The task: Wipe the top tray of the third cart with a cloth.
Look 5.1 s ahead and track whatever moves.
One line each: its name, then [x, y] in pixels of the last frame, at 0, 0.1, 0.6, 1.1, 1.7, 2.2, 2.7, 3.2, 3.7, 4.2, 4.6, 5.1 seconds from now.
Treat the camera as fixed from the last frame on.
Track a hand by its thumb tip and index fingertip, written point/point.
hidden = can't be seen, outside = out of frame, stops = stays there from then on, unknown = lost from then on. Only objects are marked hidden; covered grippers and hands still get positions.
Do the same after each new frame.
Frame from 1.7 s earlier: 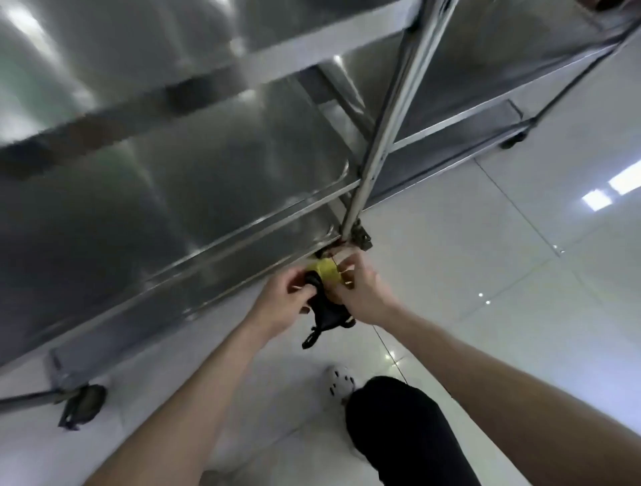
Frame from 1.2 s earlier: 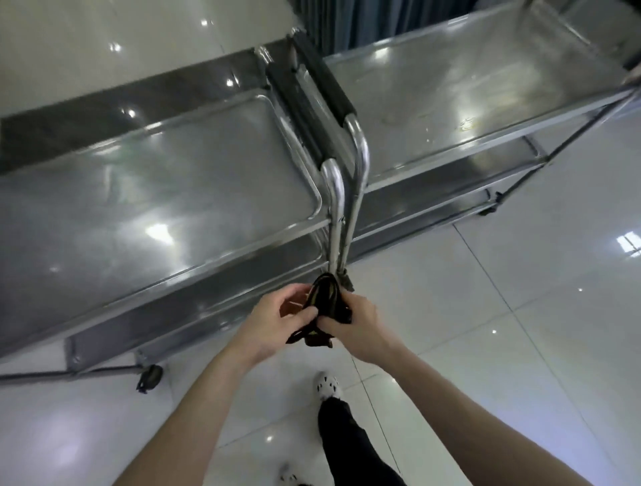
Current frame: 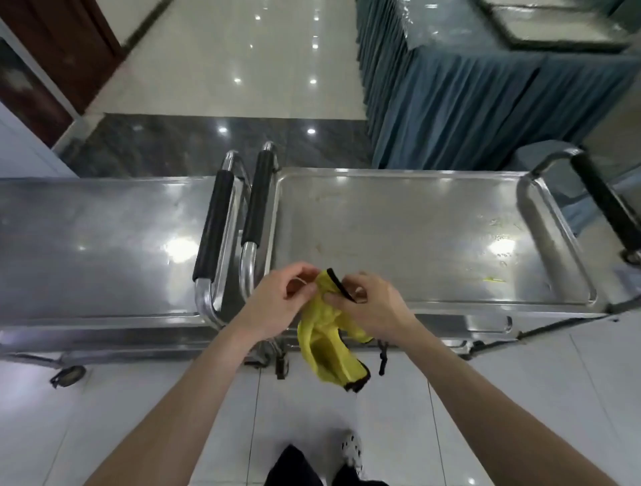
yellow cloth with black trim: [329, 336] [332, 307] [326, 227] [303, 225] [302, 231] [303, 252] [301, 192] [299, 208] [310, 269] [329, 238] [340, 193] [349, 258]
left hand: [318, 288]/[324, 280] [321, 284]/[317, 262] [296, 247]/[294, 251] [309, 201]/[309, 214] [283, 200]/[292, 184] [267, 190]/[258, 174] [264, 195]/[256, 178] [264, 194]/[255, 175] [270, 199]/[256, 177] [267, 202]/[255, 178] stops
right hand: [324, 295]/[337, 299] [326, 273]/[344, 278] [347, 185]/[359, 184] [323, 229]/[312, 221] [321, 208]/[331, 196] [283, 249]/[294, 227] [282, 189]/[296, 174] [278, 206]/[288, 190] [287, 275]/[298, 246] [310, 240]/[321, 216] [319, 192]/[336, 175] [327, 262]/[338, 236]

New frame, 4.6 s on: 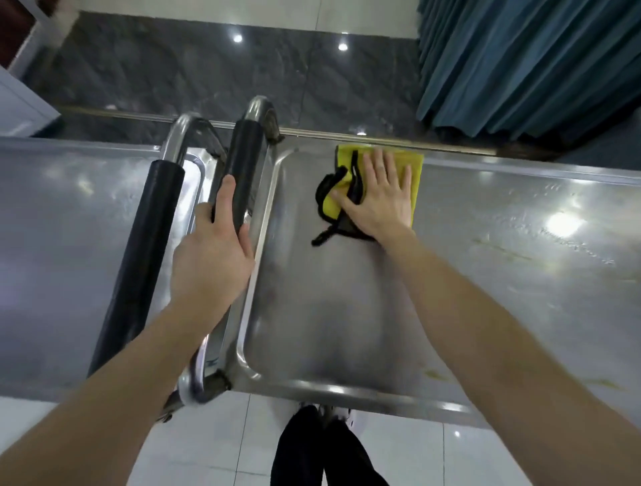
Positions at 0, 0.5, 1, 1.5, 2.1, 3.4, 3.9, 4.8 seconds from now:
yellow cloth with black trim: [371, 192] [373, 319] [375, 282] [402, 183] [428, 371] [477, 208] [505, 269] [549, 344]
steel cart with black handle grips: [486, 286] [486, 286] [486, 286] [478, 289] [456, 280] [455, 268] [442, 266] [423, 269]
left hand: [243, 227]/[224, 182] [245, 229]/[226, 183] [244, 225]/[225, 176] [244, 226]/[226, 178] [369, 342]/[381, 244] [381, 343]/[389, 243] [385, 344]/[393, 244] [479, 328]/[489, 234]
right hand: [336, 192]/[369, 158] [338, 323]/[360, 275] [342, 281]/[367, 239] [368, 180]/[396, 149] [396, 374]/[423, 324] [446, 211]/[465, 175] [475, 274]/[494, 231] [519, 347]/[537, 297]

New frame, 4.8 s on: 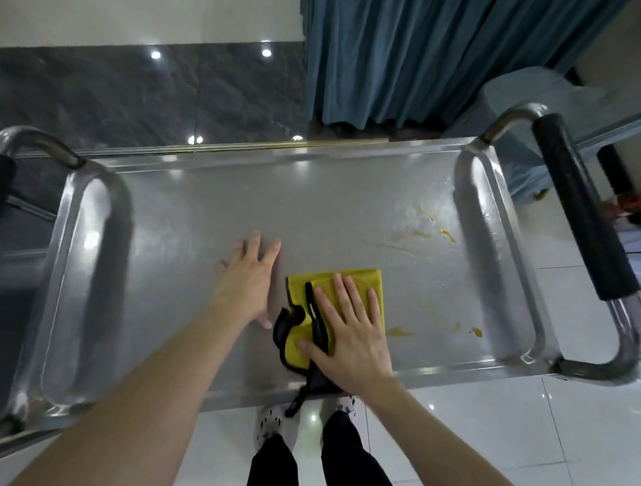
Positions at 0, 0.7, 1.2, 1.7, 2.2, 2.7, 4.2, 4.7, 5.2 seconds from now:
yellow cloth with black trim: [330, 329] [352, 329] [345, 192] [370, 249] [396, 325] [389, 192] [435, 180] [480, 310] [449, 167]
left hand: [273, 325]/[276, 233] [277, 328]/[276, 232] [276, 325]/[277, 231] [278, 327]/[279, 233] [281, 325]/[279, 231] [341, 313]/[336, 225] [343, 313]/[338, 223] [401, 303]/[384, 212] [407, 295]/[410, 211]
right hand: [303, 338]/[321, 285] [321, 348]/[341, 290] [316, 193]/[340, 160] [339, 259]/[361, 214] [367, 344]/[384, 287] [361, 197]/[379, 162] [410, 182]/[428, 151] [454, 314]/[478, 274] [430, 163]/[449, 140]

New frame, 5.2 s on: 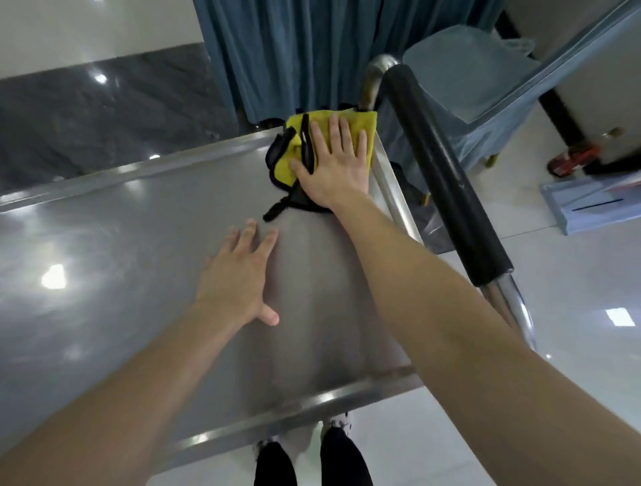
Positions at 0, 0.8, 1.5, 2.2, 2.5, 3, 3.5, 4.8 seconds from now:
yellow cloth with black trim: [325, 158] [335, 165] [364, 299] [264, 196] [309, 199] [357, 168] [370, 176] [322, 186]
steel cart with black handle grips: [160, 296] [170, 292] [140, 305] [137, 295] [143, 302] [163, 299] [171, 297] [177, 298]
left hand: [282, 322]/[273, 220] [283, 322]/[276, 218] [231, 312]/[205, 204] [208, 305]/[168, 208] [216, 320]/[178, 220] [220, 321]/[183, 218] [223, 314]/[153, 236] [206, 359]/[179, 261]
right hand: [296, 158]/[321, 126] [308, 167]/[329, 136] [335, 279]/[372, 238] [234, 184]/[262, 150] [272, 187]/[311, 153] [330, 152]/[365, 134] [337, 166]/[374, 139] [285, 185]/[310, 153]

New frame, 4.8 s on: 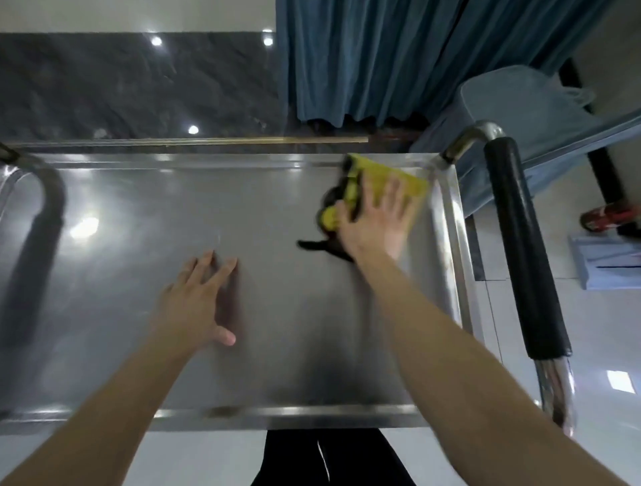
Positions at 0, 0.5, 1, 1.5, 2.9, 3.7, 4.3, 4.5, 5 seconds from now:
yellow cloth with black trim: [373, 206] [422, 224] [379, 260] [267, 271] [446, 346] [404, 377] [429, 397] [256, 401] [216, 365]
steel cart with black handle grips: [228, 281] [235, 281] [223, 286] [218, 286] [201, 297] [216, 297] [215, 313] [223, 310] [197, 307]
left hand: [242, 339]/[235, 249] [244, 340]/[237, 249] [241, 348]/[222, 252] [242, 345]/[223, 252] [247, 402]/[212, 305] [242, 397]/[209, 305] [229, 418]/[197, 363] [203, 425]/[188, 363] [91, 438]/[75, 337]
right hand: [340, 200]/[367, 174] [402, 216]/[423, 192] [360, 254]/[373, 222] [257, 279]/[263, 241] [416, 331]/[450, 294] [369, 363]/[402, 333] [388, 386]/[422, 359] [224, 413]/[243, 366] [173, 358]/[218, 321]

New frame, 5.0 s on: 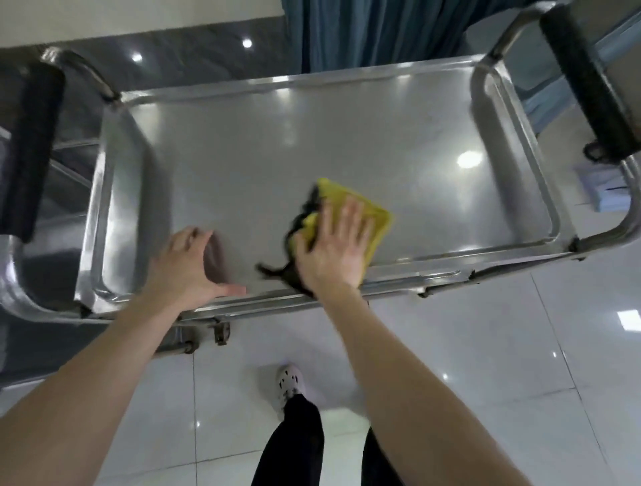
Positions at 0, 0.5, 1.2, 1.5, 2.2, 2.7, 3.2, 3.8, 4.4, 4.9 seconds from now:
yellow cloth with black trim: [335, 238] [379, 205] [309, 125] [329, 132] [380, 100] [250, 115] [269, 111] [287, 110] [245, 126] [281, 120]
steel cart with black handle grips: [319, 182] [306, 180] [324, 173] [328, 164] [320, 166] [323, 168] [330, 161] [293, 139] [237, 143] [241, 137]
left hand: [255, 291]/[211, 229] [250, 292]/[217, 230] [232, 225]/[207, 152] [232, 221]/[209, 147] [238, 220]/[213, 146] [237, 222]/[212, 149] [237, 217]/[211, 142] [76, 108]/[47, 62] [53, 139]/[15, 98] [50, 134]/[14, 97]
right hand: [301, 232]/[331, 202] [344, 189]/[382, 173] [282, 122]/[303, 99] [306, 131]/[310, 105] [355, 90]/[374, 72] [231, 116]/[232, 94] [242, 107]/[254, 83] [259, 102]/[287, 88] [219, 120]/[248, 105] [256, 116]/[281, 97]

